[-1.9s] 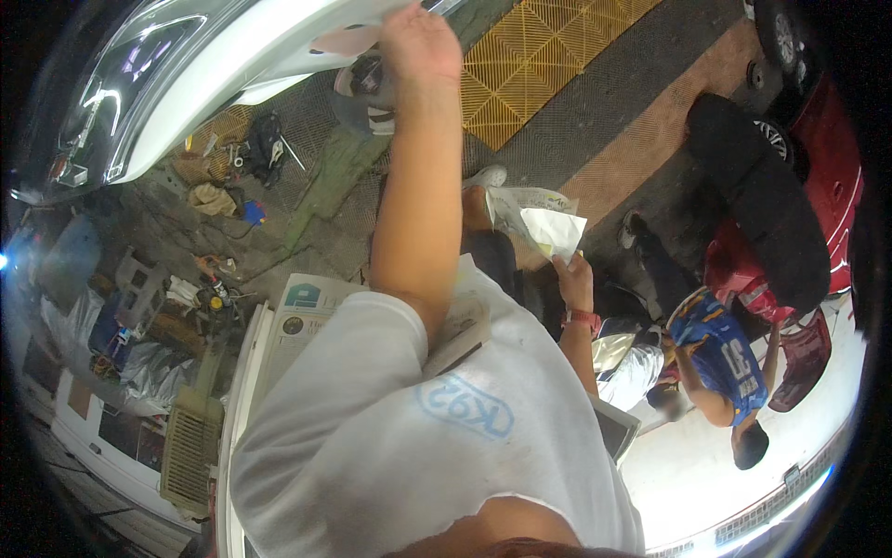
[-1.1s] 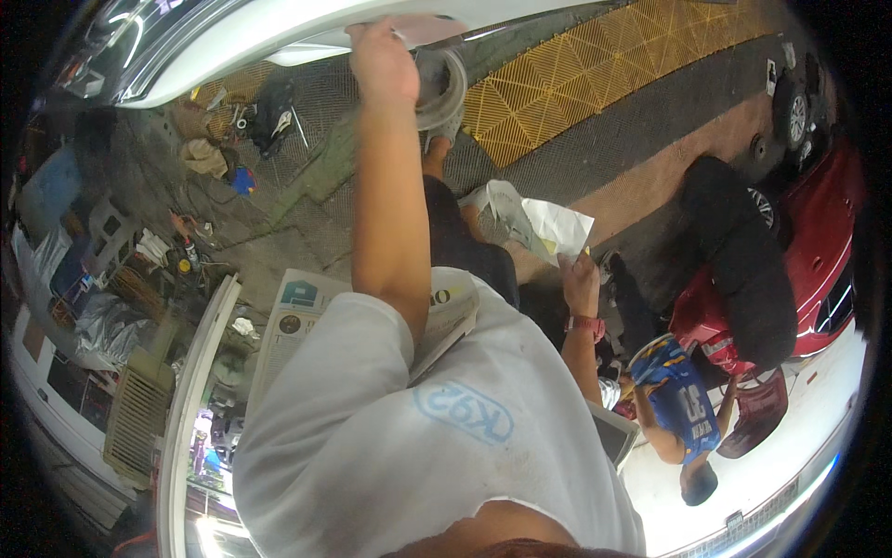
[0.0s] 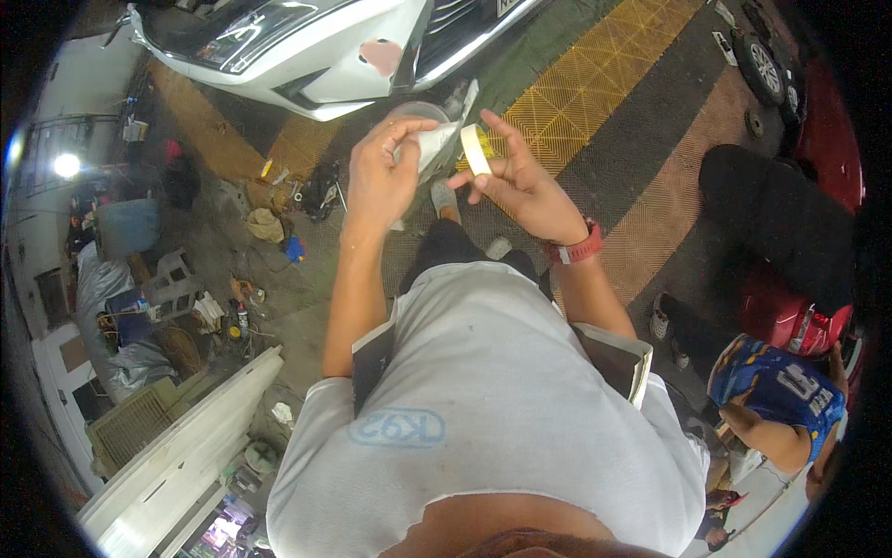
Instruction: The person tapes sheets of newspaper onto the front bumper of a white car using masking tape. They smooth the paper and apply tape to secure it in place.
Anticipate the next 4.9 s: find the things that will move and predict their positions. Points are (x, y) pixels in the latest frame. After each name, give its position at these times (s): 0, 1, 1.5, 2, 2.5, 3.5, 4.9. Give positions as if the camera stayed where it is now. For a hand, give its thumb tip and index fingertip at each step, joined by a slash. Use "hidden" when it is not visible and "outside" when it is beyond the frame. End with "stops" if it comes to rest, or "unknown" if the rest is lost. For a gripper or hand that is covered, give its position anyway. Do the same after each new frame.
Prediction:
masking tape roll: (475, 151) (440, 161) (454, 166) (440, 168) (440, 178) (467, 173) (484, 162)
newspaper sheet with bold headline: (440, 142) (424, 210) (431, 194) (402, 210) (394, 208) (344, 226) (400, 243)
newspaper with dark blue cover: (372, 360) (376, 384) (368, 387) (359, 387) (361, 391) (360, 402) (354, 397)
folded stack of newspapers: (616, 360) (614, 374) (603, 374) (594, 377) (596, 377) (580, 358) (594, 374)
left hand: (414, 138)/(431, 124) (399, 142)/(405, 132) (412, 157)/(409, 147) (398, 180)/(402, 161) (350, 164)/(348, 159) (236, 211)/(234, 204) (383, 206)/(379, 196)
right hand: (479, 179)/(482, 117) (468, 194)/(457, 183) (460, 167)/(465, 163) (417, 173)/(450, 176) (440, 198)/(435, 158) (453, 174)/(448, 179) (461, 181)/(464, 170)

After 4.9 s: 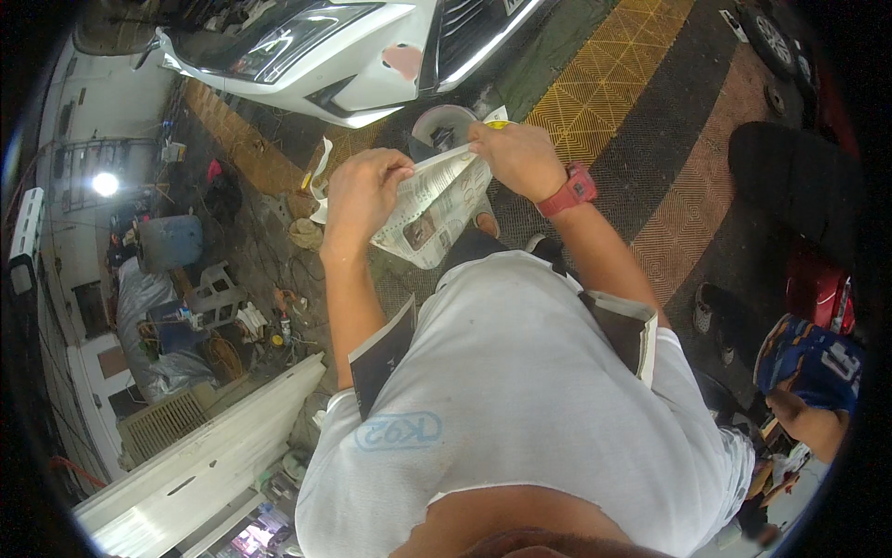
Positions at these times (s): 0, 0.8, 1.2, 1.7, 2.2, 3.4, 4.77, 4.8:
masking tape roll: (498, 130) (557, 72) (505, 73) (476, 30) (487, 28) (500, 16) (505, 41) (500, 15)
newspaper sheet with bold headline: (425, 206) (416, 184) (441, 153) (409, 98) (387, 73) (391, 61) (367, 13) (358, 5)
newspaper with dark blue cover: (381, 356) (401, 355) (408, 336) (395, 271) (370, 226) (387, 212) (308, 186) (312, 187)
folded stack of newspapers: (624, 332) (644, 330) (642, 301) (600, 214) (557, 205) (588, 109) (562, 204) (555, 190)
left hand: (407, 171)/(402, 163) (401, 146)/(410, 129) (433, 157)/(450, 118) (410, 119)/(408, 105) (368, 89)/(364, 91) (338, 98)/(329, 108) (289, 44)/(303, 34) (287, 42)/(298, 33)
right hand: (478, 148)/(480, 139) (517, 84)/(540, 41) (472, 115)/(470, 102) (452, 64)/(456, 59) (447, 52)/(463, 50) (446, 40)/(478, 31) (512, 5)/(504, 12) outside

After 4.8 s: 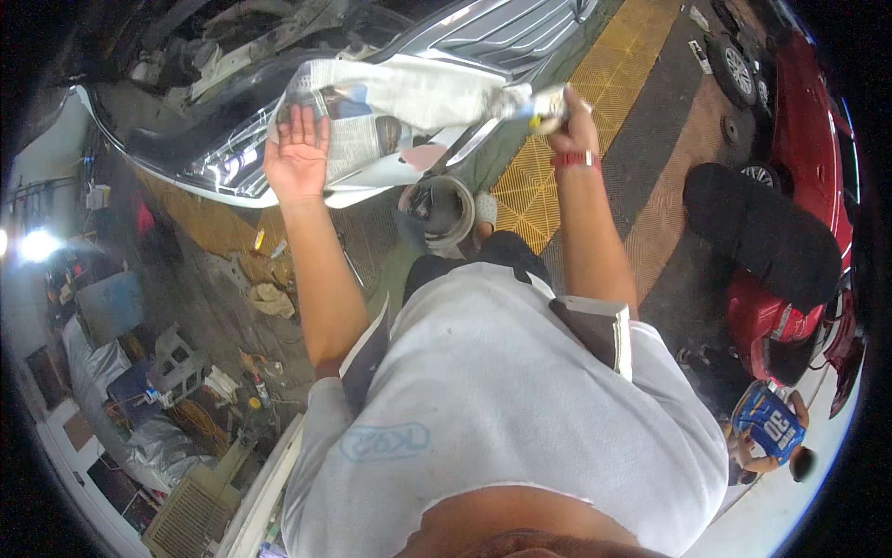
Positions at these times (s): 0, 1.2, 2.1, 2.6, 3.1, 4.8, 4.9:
masking tape roll: (546, 117) (479, 108) (574, 76) (558, 25) (581, 70) hidden hidden
newspaper sheet with bold headline: (411, 106) (396, 93) (409, 74) (404, 72) (391, 90) stops
newspaper with dark blue cover: (364, 356) (357, 326) (383, 287) (406, 285) (437, 301) (444, 320) (463, 319)
folded stack of newspapers: (596, 332) (614, 282) (603, 266) (600, 238) (594, 251) (613, 428) (619, 433)
left hand: (269, 129)/(286, 113) (396, 87)/(395, 94) (384, 31)/(362, 28) (378, 29)/(353, 30) (445, 83)/(419, 56) (496, 360)/(468, 333) (482, 347)/(466, 335)
right hand: (569, 89)/(550, 87) (461, 113)/(465, 94) (535, 62)/(540, 73) (505, 15)/(516, 19) (546, 37)/(558, 55) (468, 298)/(465, 301) (490, 302)/(476, 306)

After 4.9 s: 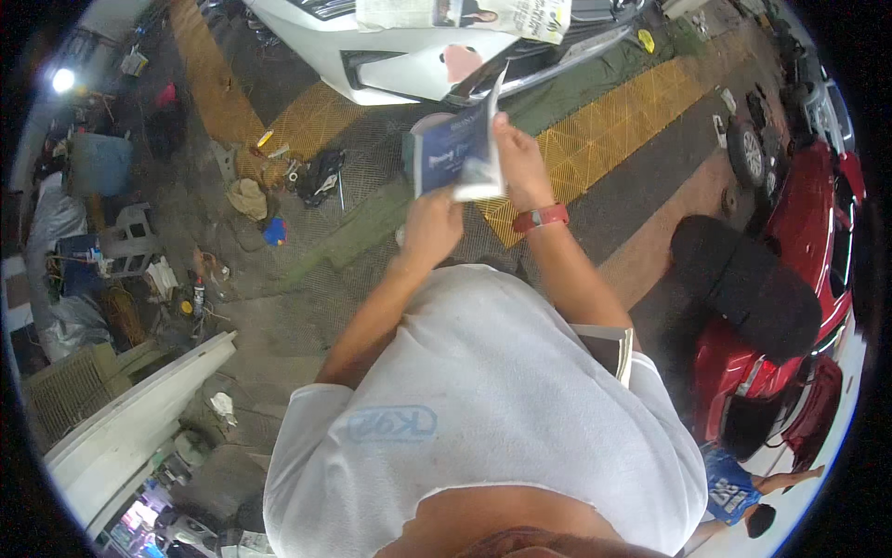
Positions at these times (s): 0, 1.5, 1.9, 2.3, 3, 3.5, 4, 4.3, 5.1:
masking tape roll: hidden (565, 205) (523, 195) (536, 173) (556, 195) (533, 186) (671, 159) (612, 83) (553, 168)
newspaper with dark blue cover: (459, 151) (446, 173) (352, 271) (420, 259) (492, 204) (471, 237) (362, 203) (335, 294) (388, 312)
newspaper sheet with blue skyline photo: hidden hidden hidden hidden hidden hidden (508, 169) (474, 187) (604, 215)
folded stack of newspapers: (608, 350) (606, 376) (581, 362) (604, 366) (616, 390) (608, 382) (615, 371) (622, 369) (647, 373)
left hand: (464, 205)/(451, 187) (422, 213)/(401, 205) (293, 338)/(242, 297) (288, 254)/(230, 242) (480, 192)/(458, 170) (486, 211)/(471, 194) (233, 238)/(227, 218) (205, 362)/(196, 348) (523, 197)/(493, 198)
right hand: (496, 119)/(478, 135) (522, 204)/(532, 175) (517, 174)/(525, 156) (507, 187)/(507, 188) (493, 213)/(508, 181) (489, 195)/(494, 192) (608, 127)/(644, 104) (531, 97)/(553, 56) (534, 210)/(522, 186)

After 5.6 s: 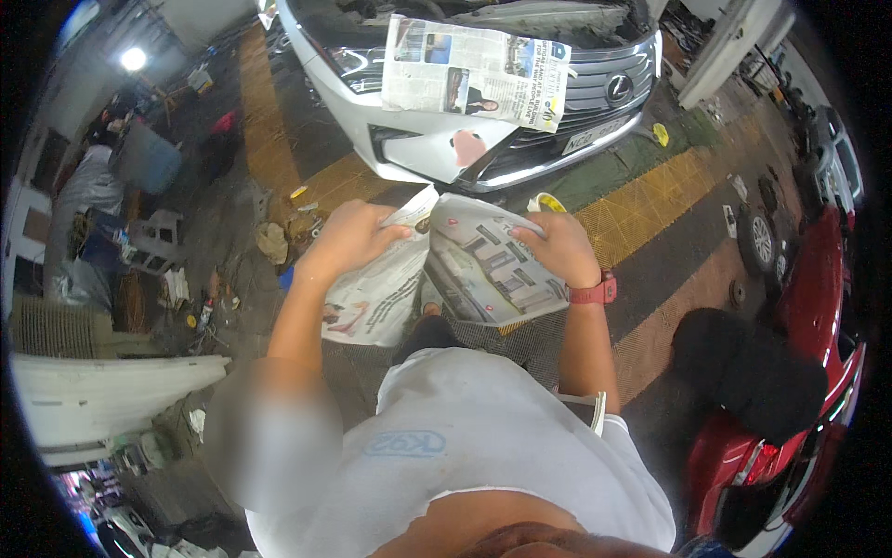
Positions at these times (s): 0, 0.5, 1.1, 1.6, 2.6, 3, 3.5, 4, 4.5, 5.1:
masking tape roll: (548, 209) hidden hidden hidden (580, 226) (596, 338) (492, 406) (487, 408) (533, 285) (545, 260)
newspaper with dark blue cover: (379, 279) (354, 110) (401, 3) (419, 44) (426, 26) stops
newspaper sheet with blue skyline photo: (491, 265) (586, 249) (554, 318) (565, 331) (525, 256) (490, 341) (496, 347) (501, 333) (549, 261) (522, 284)
folded stack of newspapers: (587, 410) (589, 399) (556, 466) (537, 485) (571, 430) (559, 503) (515, 468) (499, 482) (547, 462) (579, 455)
left hand: (410, 232)/(398, 222) (290, 44)/(294, 49) (366, 1)/(372, 9) (372, 28)/(366, 37) (503, 258)/(507, 246) (455, 338)/(450, 328) (444, 350)/(447, 340) (466, 336)/(471, 335) (519, 270)/(525, 259) (536, 256)/(531, 244)
right hand: (517, 232)/(522, 227) (631, 294)/(625, 295) (586, 383)/(580, 386) (596, 331)/(590, 329) (605, 199)/(594, 192) (616, 319)/(611, 316) (468, 396)/(478, 396) (468, 398)/(478, 398) (519, 304)/(550, 272) (532, 282)/(565, 238)

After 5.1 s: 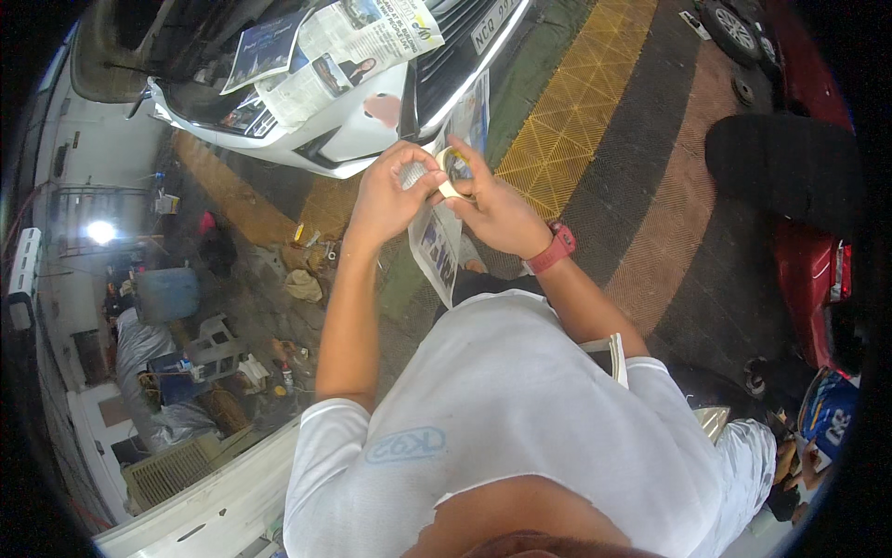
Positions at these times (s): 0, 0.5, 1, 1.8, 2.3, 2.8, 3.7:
masking tape roll: (452, 173) (451, 165) (419, 170) hidden hidden (424, 191) (480, 163)
newspaper sheet with blue skyline photo: (446, 209) (407, 229) (397, 250) (314, 246) (303, 240) (388, 269) (427, 227)
folded stack of newspapers: (606, 357) (601, 354) (591, 355) (594, 345) (597, 341) (610, 346) (626, 336)
left hand: (440, 175)/(430, 167) (389, 185)/(382, 156) (390, 196)/(381, 182) (226, 211)/(223, 208) (197, 197)/(199, 189) (415, 219)/(407, 205) (392, 229)/(384, 227)
right hand: (451, 202)/(458, 140) (434, 166)/(444, 167) (390, 188)/(400, 177) (447, 177)/(435, 159) (437, 175)/(442, 183) (418, 211)/(425, 199) (455, 181)/(461, 173)

